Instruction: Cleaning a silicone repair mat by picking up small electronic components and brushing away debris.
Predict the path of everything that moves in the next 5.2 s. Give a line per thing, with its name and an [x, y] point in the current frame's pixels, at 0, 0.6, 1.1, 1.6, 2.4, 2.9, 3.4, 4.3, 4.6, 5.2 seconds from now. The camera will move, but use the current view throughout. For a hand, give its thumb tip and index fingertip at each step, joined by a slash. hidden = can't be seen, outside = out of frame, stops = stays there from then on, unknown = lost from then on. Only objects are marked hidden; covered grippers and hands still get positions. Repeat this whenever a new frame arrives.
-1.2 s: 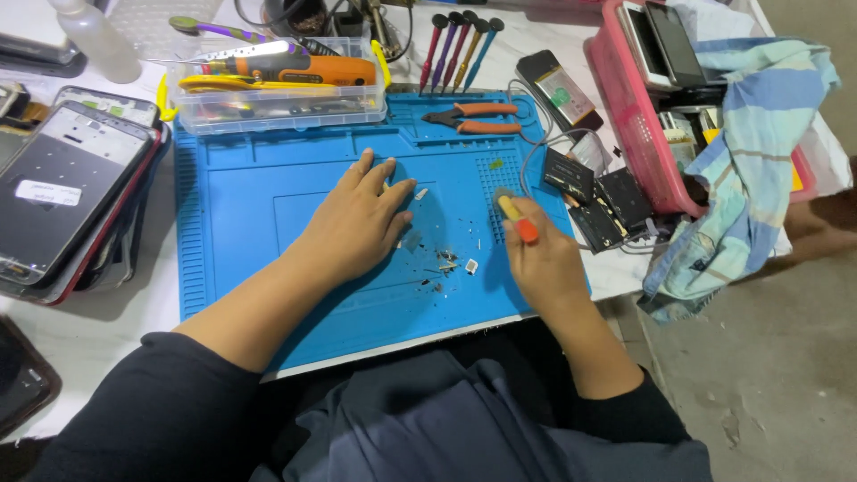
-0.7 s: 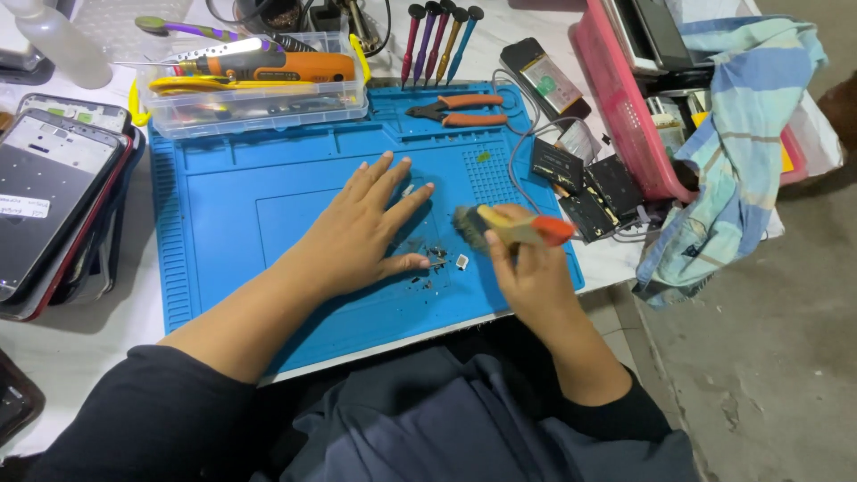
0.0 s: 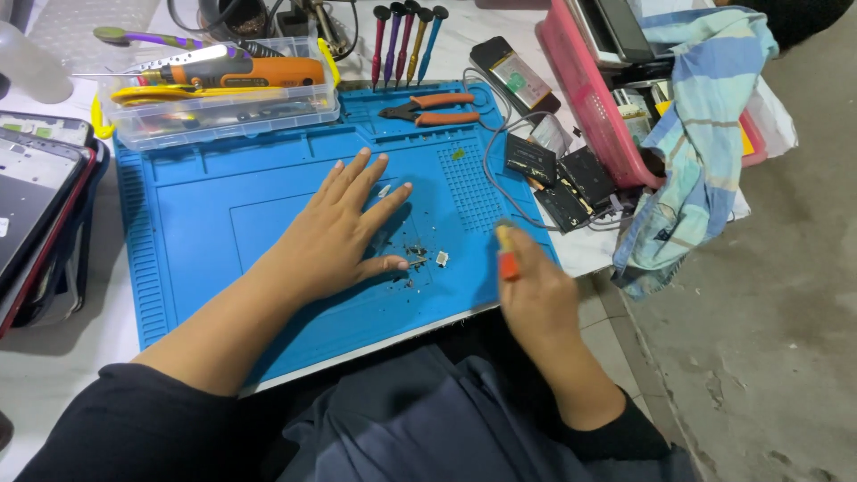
wooden paintbrush with red tip: [506, 252] [575, 253] [619, 250] [633, 260] [591, 266] [588, 272] [584, 275] [538, 268] [571, 251] [492, 244]
left hand: [412, 268]/[409, 188] [411, 291]/[412, 200] [406, 294]/[412, 198] [405, 296]/[410, 200] [398, 297]/[407, 204] [396, 296]/[404, 204] [396, 294]/[404, 205] [395, 303]/[408, 205] [394, 306]/[410, 207] [387, 289]/[387, 185]
right hand: [500, 255]/[508, 232] [544, 252]/[561, 233] [581, 250]/[595, 230] [602, 254]/[620, 240] [548, 287]/[572, 284] [530, 296]/[547, 268] [528, 298]/[561, 281] [495, 273]/[511, 242] [533, 267]/[546, 258] [474, 257]/[482, 239]

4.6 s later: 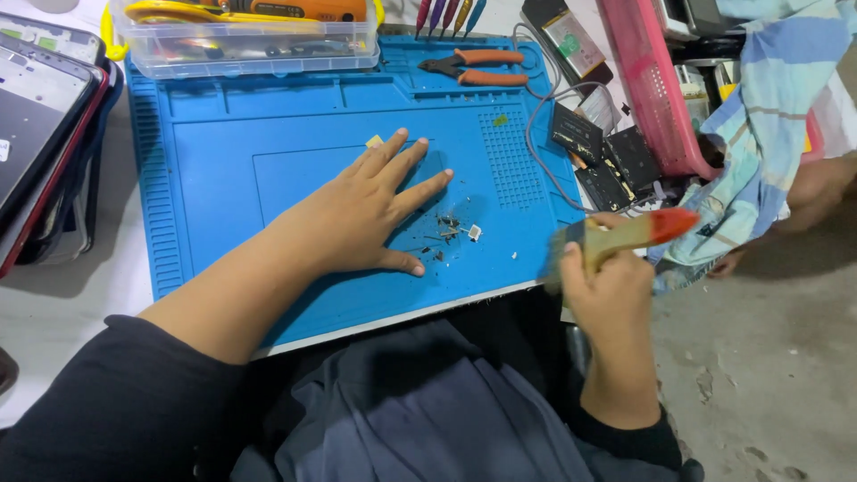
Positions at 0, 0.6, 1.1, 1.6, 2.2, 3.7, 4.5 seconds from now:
wooden paintbrush with red tip: [616, 238] [531, 223] [450, 270] [434, 226] [452, 152] [460, 51] [432, 83]
small white-edged square chip: [474, 232] [474, 232] [412, 223] [437, 157] stops
small tan card chip: [375, 142] [386, 153] hidden hidden [450, 152] stops
left hand: [421, 277]/[449, 173] [414, 259]/[426, 146] [426, 194]/[432, 141] [394, 143]/[419, 125] [262, 49]/[376, 51] [356, 126]/[353, 95] [347, 127]/[343, 103]
right hand: [572, 251]/[586, 243] [511, 234]/[520, 216] [412, 295]/[393, 256] [401, 247]/[396, 207] [421, 186]/[412, 134] [422, 65]/[416, 42] [451, 99]/[445, 95]

